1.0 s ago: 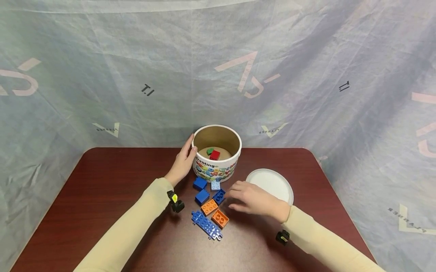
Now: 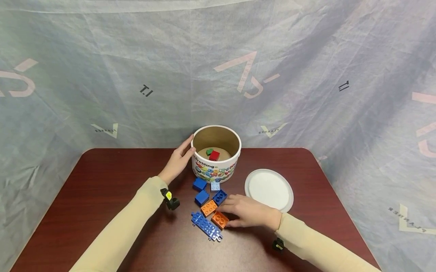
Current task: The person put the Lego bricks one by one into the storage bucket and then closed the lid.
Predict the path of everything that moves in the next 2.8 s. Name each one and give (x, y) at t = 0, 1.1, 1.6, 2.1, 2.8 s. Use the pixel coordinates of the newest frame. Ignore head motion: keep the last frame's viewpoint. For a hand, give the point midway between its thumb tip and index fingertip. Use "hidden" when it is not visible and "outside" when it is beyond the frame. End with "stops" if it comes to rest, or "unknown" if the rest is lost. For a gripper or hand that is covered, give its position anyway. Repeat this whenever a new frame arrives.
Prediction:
orange Lego brick: (220, 220) (224, 219) (226, 213) (228, 200) (228, 182)
right hand: (221, 219) (225, 218) (227, 212) (230, 200) (230, 183)

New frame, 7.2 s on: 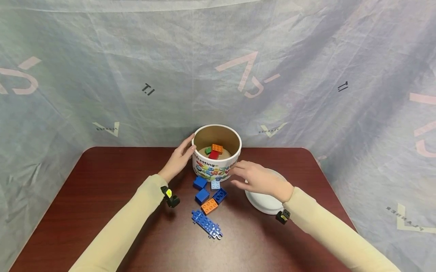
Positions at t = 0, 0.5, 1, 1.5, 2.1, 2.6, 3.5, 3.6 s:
dark blue Lego brick: (219, 196) (219, 196) (219, 196) (220, 195) (225, 195) (228, 193) (231, 175) (231, 173)
right hand: (231, 180) (225, 194) (221, 196) (220, 195) (226, 196) (229, 193) (232, 176) (232, 173)

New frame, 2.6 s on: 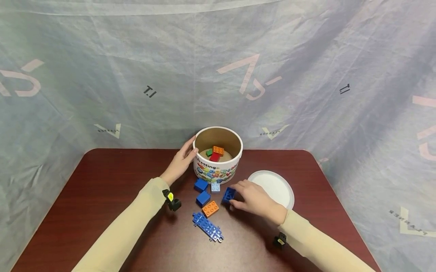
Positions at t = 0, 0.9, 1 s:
dark blue Lego brick: (229, 195) (232, 178) (232, 175)
right hand: (230, 195) (233, 178) (233, 175)

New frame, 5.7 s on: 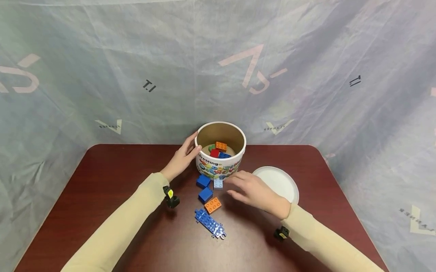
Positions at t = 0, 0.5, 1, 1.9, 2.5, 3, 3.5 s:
small light blue Lego brick: (218, 183) (218, 183) (218, 183) (219, 188) (220, 189) (223, 189) (228, 175)
right hand: (227, 188) (222, 187) (220, 189) (221, 190) (222, 191) (226, 189) (231, 177)

